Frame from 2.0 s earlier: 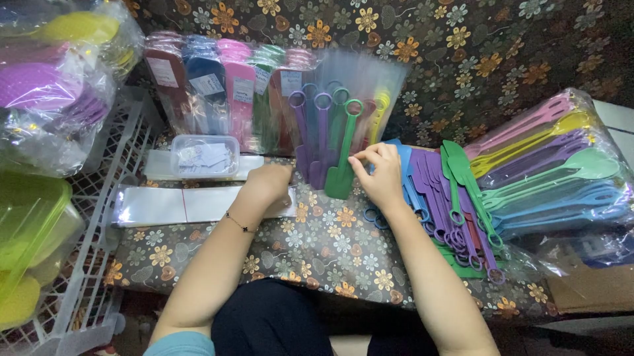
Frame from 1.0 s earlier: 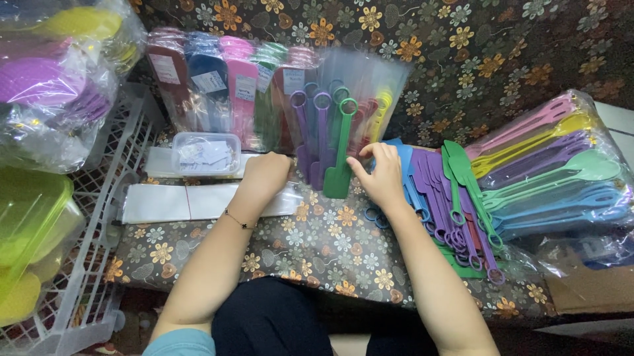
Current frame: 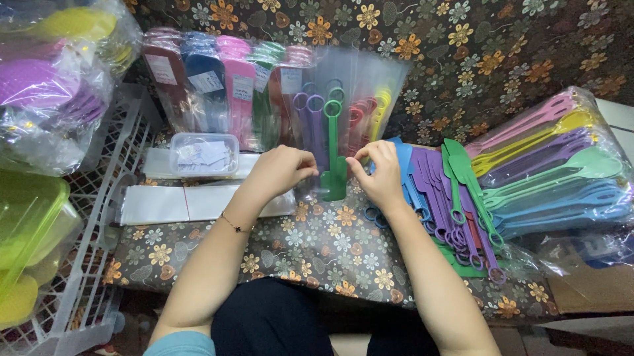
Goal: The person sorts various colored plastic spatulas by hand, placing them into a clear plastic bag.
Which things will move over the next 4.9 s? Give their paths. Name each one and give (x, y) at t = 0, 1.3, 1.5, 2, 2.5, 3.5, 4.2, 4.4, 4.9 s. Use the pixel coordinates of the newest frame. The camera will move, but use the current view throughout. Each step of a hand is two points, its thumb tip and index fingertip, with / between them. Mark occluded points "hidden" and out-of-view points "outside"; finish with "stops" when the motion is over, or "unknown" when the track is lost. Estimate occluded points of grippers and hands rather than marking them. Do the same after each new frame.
clear plastic bag: (297, 188) (384, 142) (386, 132) (377, 137) (344, 157) (336, 181) (329, 181) (330, 176) (325, 183)
green plastic spatula: (471, 186) (471, 186) (471, 186) (471, 186) (471, 186) (471, 186) (470, 180) (464, 169) (415, 151)
left hand: (312, 174)/(312, 176) (319, 153)/(323, 148) (320, 142)/(323, 133) (322, 138)/(321, 137) (307, 124)/(309, 123) (325, 153)/(338, 139) (329, 147)/(329, 140) (325, 139)/(328, 140) (325, 143)/(328, 138)
right hand: (347, 158)/(357, 161) (450, 140)/(444, 143) (449, 140)/(445, 142) (444, 138)/(438, 141) (391, 140)/(389, 135) (432, 152)/(447, 130) (450, 162)/(454, 134) (449, 142)/(442, 126) (402, 146)/(422, 122)

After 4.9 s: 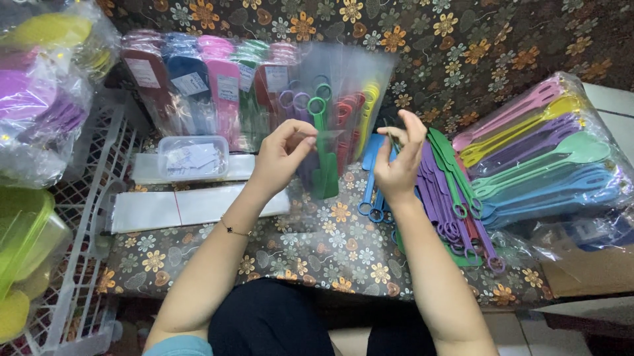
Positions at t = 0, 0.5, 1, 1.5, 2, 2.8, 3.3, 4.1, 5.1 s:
clear plastic bag: (315, 180) (313, 188) (318, 182) (313, 185) (311, 187) (306, 190) (302, 193) (300, 194) (297, 187)
green plastic spatula: (398, 143) (410, 120) (401, 130) (394, 138) (395, 139) (390, 143) (383, 149) (374, 151) (338, 153)
left hand: (313, 139)/(315, 134) (319, 141)/(318, 136) (321, 157)/(317, 136) (323, 161)/(321, 142) (319, 158)/(319, 141) (320, 160)/(320, 143) (320, 160)/(320, 146) (323, 162)/(321, 152) (320, 155)/(319, 145)
right hand: (391, 139)/(408, 113) (405, 129)/(415, 103) (403, 135)/(414, 102) (397, 127)/(400, 116) (399, 127)/(407, 113) (394, 127)/(401, 118) (389, 129)/(394, 119) (377, 135)/(380, 125) (392, 136)/(410, 112)

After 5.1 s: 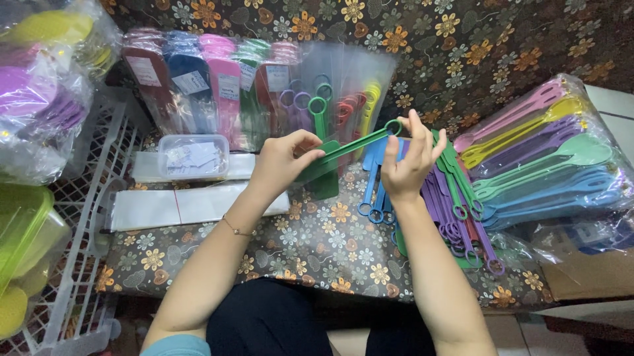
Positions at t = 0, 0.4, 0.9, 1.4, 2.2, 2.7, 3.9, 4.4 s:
clear plastic bag: (297, 186) (304, 173) (344, 97) (314, 121) (303, 118) (300, 111) (320, 143) (279, 118)
green plastic spatula: (339, 152) (324, 159) (344, 97) (311, 121) (300, 113) (296, 107) (314, 142) (282, 128)
left hand: (321, 154)/(320, 144) (319, 154)/(320, 147) (321, 149)/(317, 155) (288, 118)/(265, 100) (294, 121)/(287, 110) (306, 130)/(299, 114) (302, 146)/(308, 137) (279, 115)/(282, 114)
right hand: (393, 136)/(411, 112) (370, 145)/(378, 125) (409, 139)/(408, 136) (381, 150)/(379, 149) (361, 167)/(370, 134) (352, 165)/(368, 134) (372, 149)/(372, 151) (348, 153)/(348, 152)

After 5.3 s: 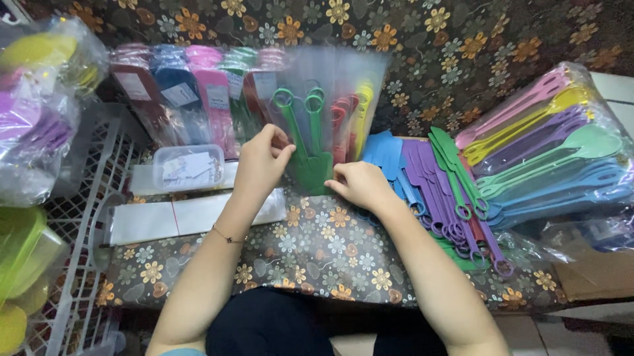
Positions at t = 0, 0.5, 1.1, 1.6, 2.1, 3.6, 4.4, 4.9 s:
clear plastic bag: (299, 136) (287, 141) (310, 131) (304, 140) stops
green plastic spatula: (299, 143) (291, 148) (311, 148) (305, 152) stops
clear plastic bag: hidden hidden hidden (203, 215) (203, 214) (289, 193) (362, 134) (351, 122)
left hand: (293, 150)/(285, 143) (292, 188)/(277, 174) (301, 149)/(287, 126) (286, 199)/(269, 179) (269, 202)/(268, 191) (312, 175)/(311, 168) (292, 148)/(294, 143) (269, 124)/(271, 123)
right hand: (330, 184)/(339, 184) (336, 177)/(343, 180) (328, 177)/(339, 179) (336, 168)/(344, 176) (334, 166)/(344, 174) (312, 182)/(317, 187) (446, 130)/(436, 126) (437, 125)/(422, 135)

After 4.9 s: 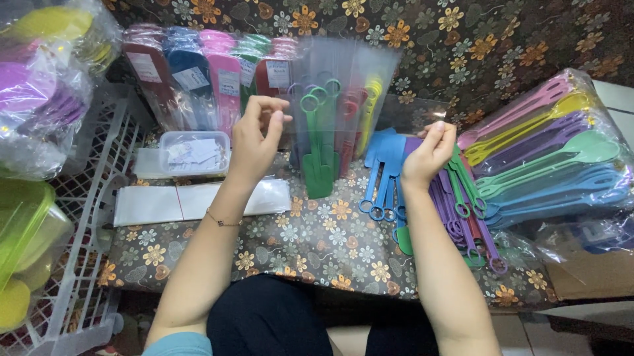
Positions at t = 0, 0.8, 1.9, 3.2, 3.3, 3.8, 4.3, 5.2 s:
clear plastic bag: (362, 114) (360, 116) (315, 196) (319, 185) (320, 185) (312, 192) (316, 193) (311, 196)
green plastic spatula: (461, 173) (461, 173) (462, 172) (417, 147) (418, 146) (413, 144) (411, 144) (407, 147)
left hand: (278, 112)/(280, 111) (286, 114)/(286, 116) (326, 168)/(324, 171) (324, 153)/(325, 162) (325, 155)/(326, 163) (329, 162)/(330, 163) (329, 160)/(324, 166) (329, 156)/(329, 163)
right hand: (443, 123)/(427, 133) (433, 121)/(423, 129) (427, 143)/(443, 125) (405, 131)/(396, 113) (406, 129)/(398, 112) (406, 124)/(400, 111) (400, 126)/(393, 113) (395, 129)/(388, 115)

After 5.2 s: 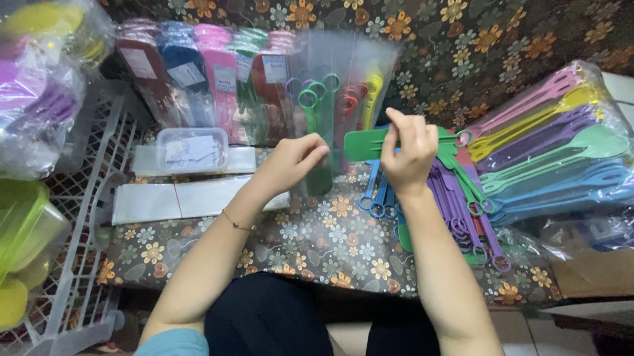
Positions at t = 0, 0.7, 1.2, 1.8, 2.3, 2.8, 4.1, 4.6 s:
clear plastic bag: (307, 193) (302, 201) (306, 200) (301, 208) (290, 205) (297, 206) (313, 177) (345, 145)
green plastic spatula: (404, 142) (408, 141) (403, 143) (375, 152) (380, 144) (338, 169) (329, 167) (350, 144)
left hand: (326, 151)/(326, 159) (327, 164)/(327, 159) (329, 164)/(329, 159) (333, 170)/(335, 172) (332, 162)/(334, 164) (335, 168)/(338, 167) (329, 160)/(328, 157) (323, 155)/(324, 115)
right hand: (393, 123)/(386, 109) (403, 120)/(396, 105) (393, 123)/(389, 108) (358, 142)/(346, 130) (412, 127)/(439, 99) (360, 153)/(360, 124) (375, 136)/(377, 142) (416, 128)/(416, 125)

